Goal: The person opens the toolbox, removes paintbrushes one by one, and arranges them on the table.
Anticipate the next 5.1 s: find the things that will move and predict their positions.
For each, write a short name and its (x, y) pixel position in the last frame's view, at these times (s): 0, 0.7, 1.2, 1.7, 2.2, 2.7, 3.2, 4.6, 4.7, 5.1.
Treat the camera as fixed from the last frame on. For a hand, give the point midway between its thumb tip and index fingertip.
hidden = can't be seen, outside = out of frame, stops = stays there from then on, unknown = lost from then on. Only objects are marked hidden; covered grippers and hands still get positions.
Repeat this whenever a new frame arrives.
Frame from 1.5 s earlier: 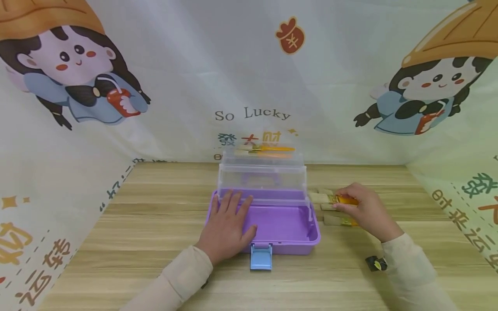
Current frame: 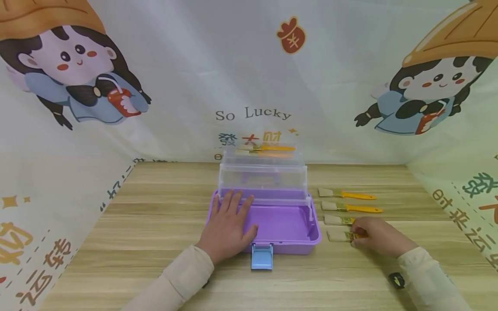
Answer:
yellow-handled paintbrush: (356, 237) (389, 241) stops
right hand: (338, 235) (312, 186) (272, 157) (256, 152) (252, 153) stops

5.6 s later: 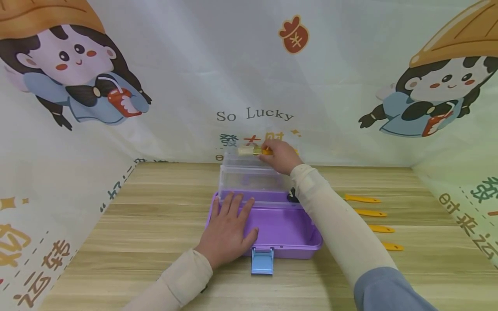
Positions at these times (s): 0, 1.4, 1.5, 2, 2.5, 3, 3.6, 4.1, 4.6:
yellow-handled paintbrush: (265, 151) (286, 152) (291, 156) (327, 175) (358, 217) (367, 255) (370, 261) (368, 261) (362, 263)
right hand: (254, 155) (273, 153) (277, 157) (311, 175) (339, 214) (345, 248) (349, 255) (347, 255) (336, 228)

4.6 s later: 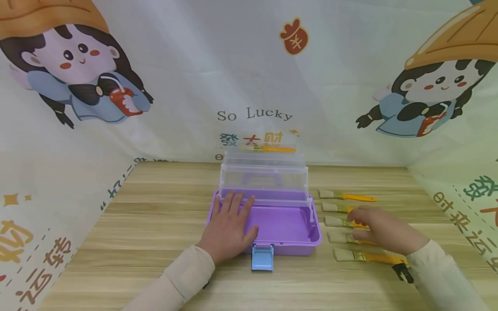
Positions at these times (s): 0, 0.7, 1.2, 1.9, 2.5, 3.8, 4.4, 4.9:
right hand: (334, 225) (282, 175) (265, 154) (255, 149) (255, 154) stops

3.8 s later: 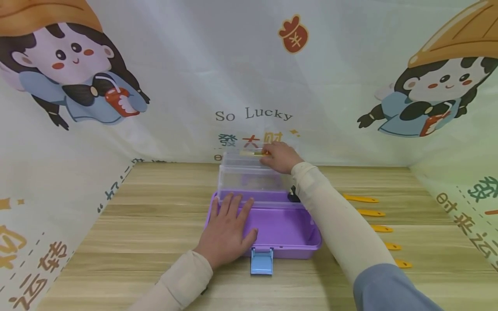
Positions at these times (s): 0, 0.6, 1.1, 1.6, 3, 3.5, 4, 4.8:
yellow-handled paintbrush: (265, 154) (267, 152) (266, 151) (268, 152) (279, 142) (307, 162) (333, 187) (365, 248)
right hand: (255, 157) (255, 157) (256, 156) (255, 155) (265, 146) (291, 164) (313, 189) (342, 244)

